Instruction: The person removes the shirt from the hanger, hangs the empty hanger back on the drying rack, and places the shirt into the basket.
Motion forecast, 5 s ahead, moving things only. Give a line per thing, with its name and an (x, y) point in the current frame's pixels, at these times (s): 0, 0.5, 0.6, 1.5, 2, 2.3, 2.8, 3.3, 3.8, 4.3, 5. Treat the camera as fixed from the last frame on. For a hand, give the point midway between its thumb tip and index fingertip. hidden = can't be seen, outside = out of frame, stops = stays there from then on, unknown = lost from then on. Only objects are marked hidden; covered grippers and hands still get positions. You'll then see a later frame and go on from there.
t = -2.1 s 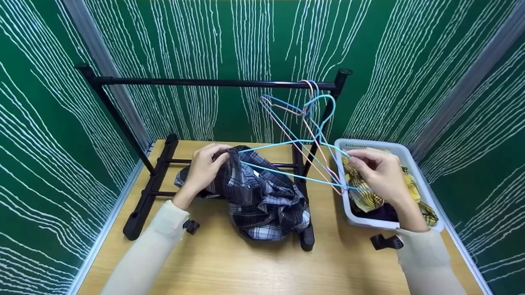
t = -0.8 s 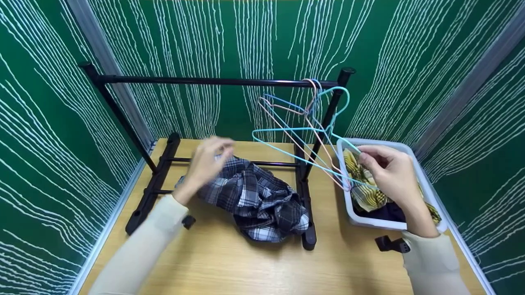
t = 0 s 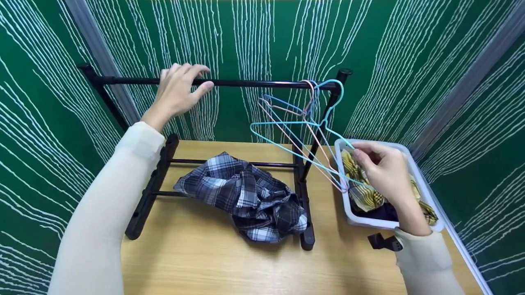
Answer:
turquoise wire hanger: (313, 142) (305, 141) (303, 140) (283, 125) (287, 128) (287, 131) (294, 134) stops
left hand: (222, 75) (221, 81) (221, 81) (220, 81) (221, 81) (221, 80) (221, 80) (221, 80) (221, 80) (220, 78) (219, 144)
right hand: (362, 146) (351, 145) (348, 144) (315, 131) (314, 135) (313, 137) (320, 138) (322, 140) (323, 143) (305, 169) (296, 188)

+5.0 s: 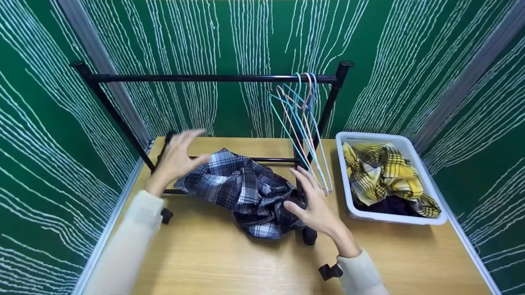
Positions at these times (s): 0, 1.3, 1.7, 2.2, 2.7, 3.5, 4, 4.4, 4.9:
dark plaid shirt: (249, 193) (256, 197) (259, 197) (260, 197) (262, 198) (270, 196) (302, 203) (343, 207) (385, 204)
left hand: (219, 141) (245, 184) (252, 185) (255, 179) (265, 190) (272, 188) (301, 192) (340, 195) (381, 191)
right hand: (298, 184) (286, 200) (286, 200) (288, 199) (288, 198) (298, 193) (332, 199) (373, 200) (420, 194)

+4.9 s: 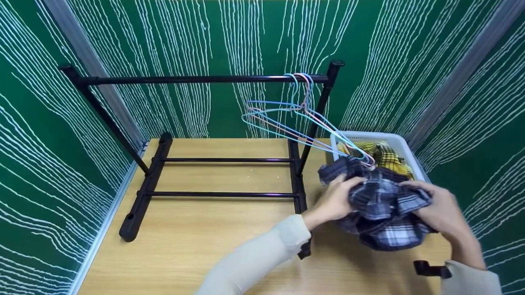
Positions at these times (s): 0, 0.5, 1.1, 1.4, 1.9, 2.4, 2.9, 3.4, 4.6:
dark plaid shirt: (379, 202) (417, 181) (396, 163) (389, 166) (388, 164) (380, 174) (377, 175) (377, 175) (382, 177)
left hand: (375, 190) (408, 175) (394, 165) (391, 168) unknown
right hand: (414, 192) (449, 162) (429, 148) (424, 155) (421, 151) (404, 174) (398, 184) (396, 184) (404, 176)

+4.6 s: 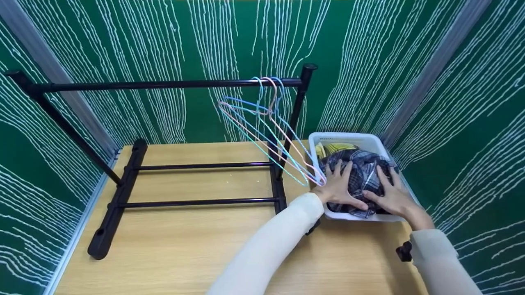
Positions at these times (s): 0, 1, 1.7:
left hand: (368, 181) (360, 189) unknown
right hand: (381, 176) (371, 183) unknown

